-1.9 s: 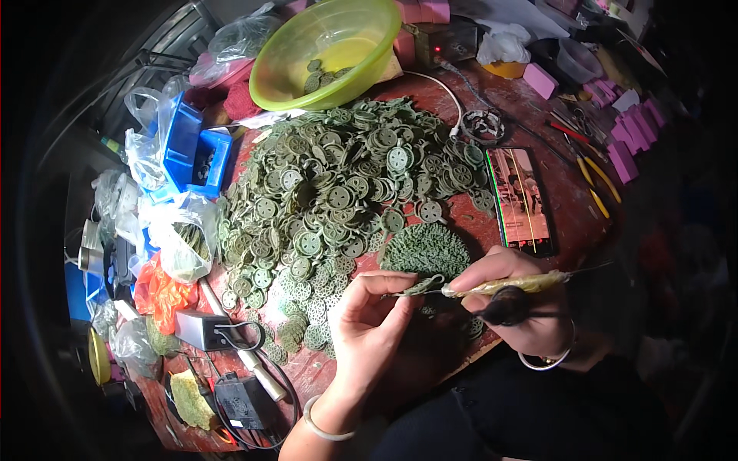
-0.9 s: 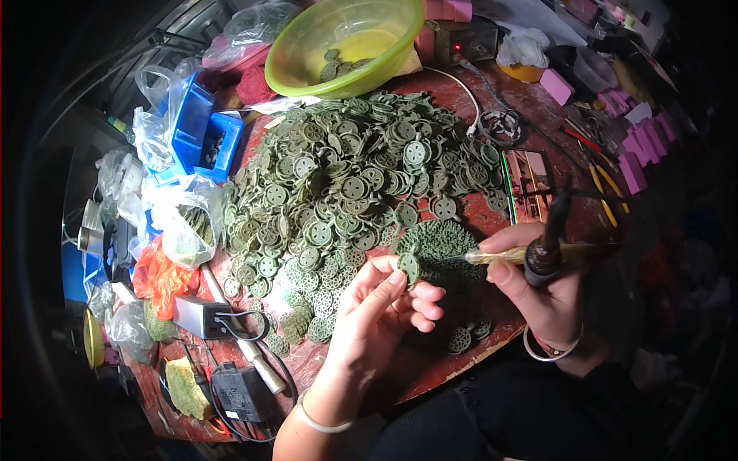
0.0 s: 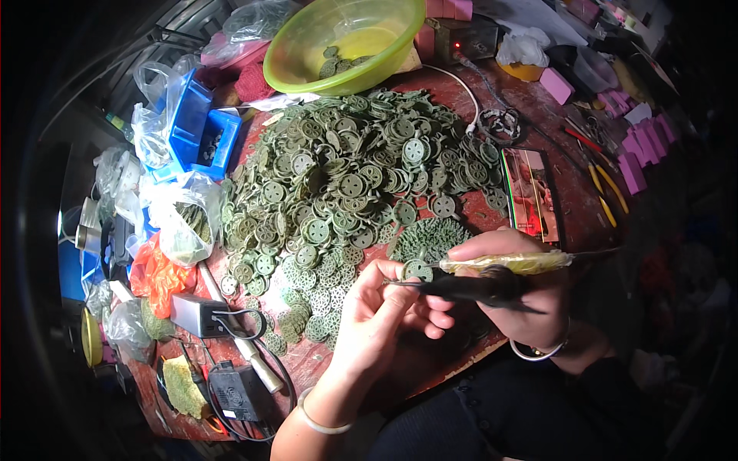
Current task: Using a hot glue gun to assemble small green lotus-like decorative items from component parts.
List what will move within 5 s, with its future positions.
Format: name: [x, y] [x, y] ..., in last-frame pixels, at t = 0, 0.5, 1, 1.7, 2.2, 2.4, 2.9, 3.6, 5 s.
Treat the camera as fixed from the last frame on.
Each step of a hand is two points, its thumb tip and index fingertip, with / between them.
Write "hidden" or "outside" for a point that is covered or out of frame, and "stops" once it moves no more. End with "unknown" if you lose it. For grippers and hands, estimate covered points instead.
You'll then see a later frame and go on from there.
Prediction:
black soldering iron: [484, 287] [509, 273] [486, 229] [422, 303] [421, 301] [422, 293] [480, 236] [473, 236] [468, 235]
yellow-wrapped metal carving tool: [517, 264] [528, 256] [535, 247] [483, 301] [491, 304] [492, 297] [529, 257] stops
round green pendant base: [417, 272] [417, 275] hidden hidden hidden hidden [409, 292] [406, 305] [415, 293]
green lattice disc: hidden hidden hidden hidden hidden hidden [460, 269] [436, 284] [461, 275]
left hand: [406, 281]/[406, 275] [408, 282]/[406, 278] [344, 259]/[343, 262] [375, 314]/[368, 301] [405, 299]/[390, 293] [417, 305]/[405, 289] [420, 296]/[418, 266] [423, 297]/[422, 295] [419, 297]/[426, 264]
right hand: [468, 287]/[461, 253] [478, 263]/[476, 239] [491, 243]/[487, 222] [458, 313]/[455, 274] [449, 312]/[458, 271] [450, 299]/[453, 267] [475, 262]/[484, 239] [469, 265]/[472, 245] [480, 264]/[483, 236]

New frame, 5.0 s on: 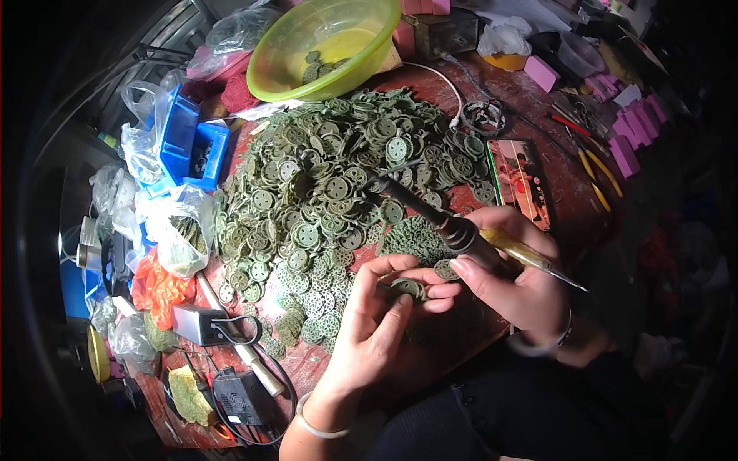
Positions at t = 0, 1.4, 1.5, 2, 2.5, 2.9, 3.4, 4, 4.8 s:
black soldering iron: [452, 229] [430, 244] [429, 246] [429, 254] [519, 272] [471, 285] [472, 286] [526, 266] [488, 263]
yellow-wrapped metal carving tool: [517, 250] [497, 263] [496, 265] [495, 268] [507, 263] [503, 270] [502, 271] [532, 259] [531, 264]
round green pendant base: [405, 290] [422, 287] [421, 287] [426, 291] [414, 280] [412, 284] [415, 281] [407, 277] [392, 273]
green lattice disc: [447, 270] [425, 285] [424, 285] [427, 289] [414, 278] [410, 283] [414, 280] [405, 276] [391, 272]
left hand: [408, 295]/[414, 261] [414, 300]/[432, 275] [412, 300]/[430, 275] [410, 295]/[436, 282] [408, 285]/[424, 259] [414, 292]/[423, 266] [414, 293]/[425, 270] [397, 281]/[416, 263] [387, 276]/[390, 270]
right hand: [467, 258]/[467, 229] [440, 280]/[445, 243] [439, 279]/[444, 244] [439, 279]/[446, 246] [472, 280]/[463, 257] [451, 287]/[443, 259] [456, 276]/[443, 255] [481, 274]/[474, 246] [503, 281]/[514, 258]

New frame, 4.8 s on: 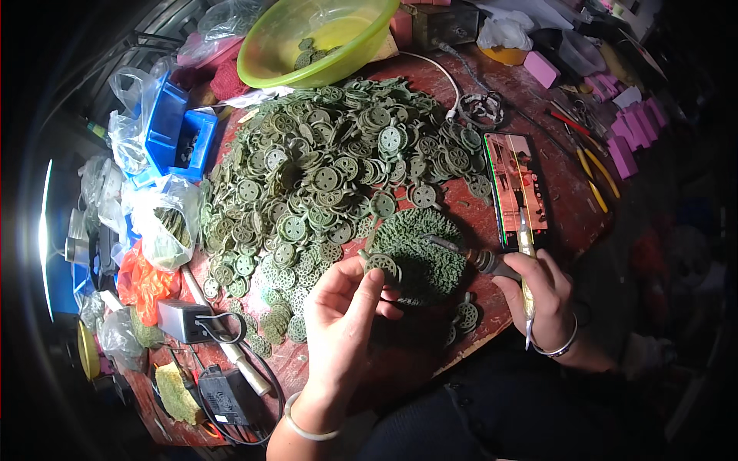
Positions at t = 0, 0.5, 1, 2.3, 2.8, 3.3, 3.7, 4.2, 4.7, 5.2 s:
black soldering iron: [482, 260] [490, 267] [470, 285] [469, 285] [483, 263] [470, 285] [464, 285] [463, 285] [463, 282] [478, 263]
yellow-wrapped metal carving tool: [527, 263] [533, 268] [515, 280] [515, 281] [529, 269] [515, 283] [510, 284] [509, 284] [508, 283] [523, 267]
round green pendant base: [383, 270] [384, 265] [386, 265] [386, 265] [391, 269] [404, 277] stops
green lattice disc: [382, 269] [383, 264] [386, 264] [386, 264] [390, 268] [404, 276] stops
left hand: [377, 273]/[380, 266] [379, 275]/[378, 266] [385, 275]/[378, 267] [384, 277]/[382, 266] [390, 280]/[386, 265] [400, 288]/[393, 273] [402, 288]/[393, 274] unknown
right hand: [498, 280]/[510, 256] [501, 284]/[516, 264] [485, 302]/[500, 279] [483, 302]/[497, 278] [500, 284]/[512, 261] [483, 305]/[500, 282] [480, 304]/[496, 280] [478, 304]/[494, 280] [479, 301]/[494, 278] [494, 283]/[506, 259]

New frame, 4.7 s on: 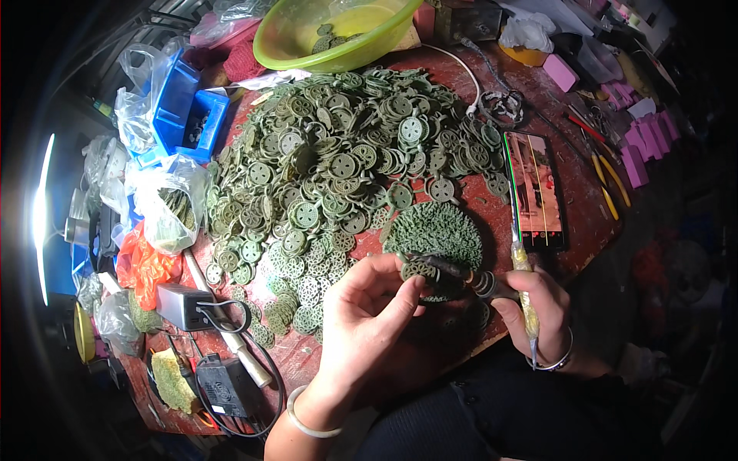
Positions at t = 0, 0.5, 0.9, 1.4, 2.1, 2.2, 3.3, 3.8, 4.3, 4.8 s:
black soldering iron: [477, 280] [492, 262] [490, 263] [485, 284] [476, 280] [476, 280] [503, 259] [442, 258] [459, 263] [501, 281]
yellow-wrapped metal carving tool: [522, 284] [537, 268] [537, 270] [529, 286] [522, 284] [522, 284] [541, 283] [503, 278] [517, 280] [547, 294]
round green pendant base: [420, 272] [416, 269] [417, 269] [417, 270] [418, 271] [418, 271] [421, 263] [428, 273] [458, 275] [481, 280]
green lattice disc: [419, 272] [415, 268] [416, 268] [417, 269] [417, 271] [417, 271] [420, 262] [427, 271] [458, 275] [481, 280]
left hand: [416, 284]/[407, 265] [412, 280]/[408, 264] [410, 281]/[408, 265] [412, 281]/[407, 266] [414, 282]/[408, 267] [414, 282]/[409, 267] [392, 288]/[399, 257] [399, 297]/[411, 264] [407, 290]/[425, 266] [379, 253]/[378, 235]
right hand: [492, 300]/[509, 278] [507, 283]/[521, 259] [506, 285]/[521, 261] [495, 302]/[515, 282] [490, 300]/[507, 278] [490, 300]/[507, 278] [495, 289]/[516, 266] [459, 287]/[473, 261] [478, 292]/[489, 265] [511, 302]/[528, 280]

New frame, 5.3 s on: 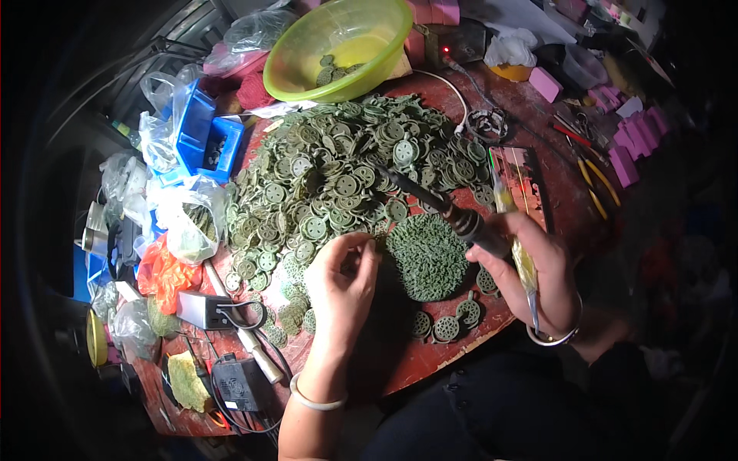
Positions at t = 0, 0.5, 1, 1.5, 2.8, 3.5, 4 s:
black soldering iron: [461, 220] [460, 278] [470, 273] [427, 266] [421, 280] [454, 230] [465, 212]
yellow-wrapped metal carving tool: [519, 251] [516, 293] [521, 289] [489, 275] [486, 273] [508, 245] [507, 239]
round green pendant base: [397, 210] [397, 210] hidden hidden hidden [425, 276] [419, 280]
left hand: [372, 243]/[367, 240] [381, 221]/[381, 212] [394, 200]/[391, 196] [399, 277]/[390, 279] [406, 288]/[406, 282] [420, 284]/[416, 273] [408, 274]/[408, 267]
right hand: [480, 258]/[487, 233] [485, 304]/[492, 274] [490, 298]/[499, 273] [450, 301]/[469, 262] [454, 293]/[460, 263] [460, 264]/[474, 236] [467, 260]/[476, 231]

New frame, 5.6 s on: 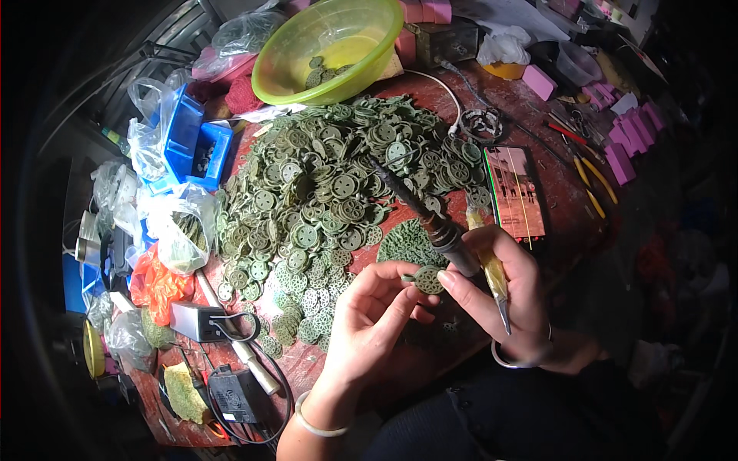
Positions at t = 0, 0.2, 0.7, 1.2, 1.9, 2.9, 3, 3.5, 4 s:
black soldering iron: [441, 233] [440, 231] [437, 238] [437, 240] [538, 185] [499, 283] [499, 282] [496, 297] [492, 286]
yellow-wrapped metal carving tool: [489, 259] [489, 259] [489, 263] [488, 264] [569, 215] [539, 280] [540, 280] [535, 283] [534, 283]
round green pendant base: [423, 282] [424, 282] [416, 284] [417, 286] [409, 285] [401, 279] [401, 279] [401, 276] [405, 273]
green lattice disc: [430, 279] [431, 279] [419, 280] [417, 283] [409, 283] [400, 277] [400, 276] stops
left hand: [413, 290]/[417, 270] [415, 292]/[417, 271] [418, 293]/[417, 282] [409, 287]/[409, 277] [402, 287]/[394, 274] [393, 280]/[380, 258] [395, 281]/[380, 257] [393, 283]/[381, 257] [400, 281]/[390, 253]
right hand: [447, 277]/[456, 249] [447, 278]/[457, 249] [445, 274]/[456, 253] [444, 278]/[455, 254] [543, 209]/[554, 196] [509, 299]/[524, 278] [509, 299]/[524, 277] [501, 306]/[514, 284] [501, 300]/[514, 280]

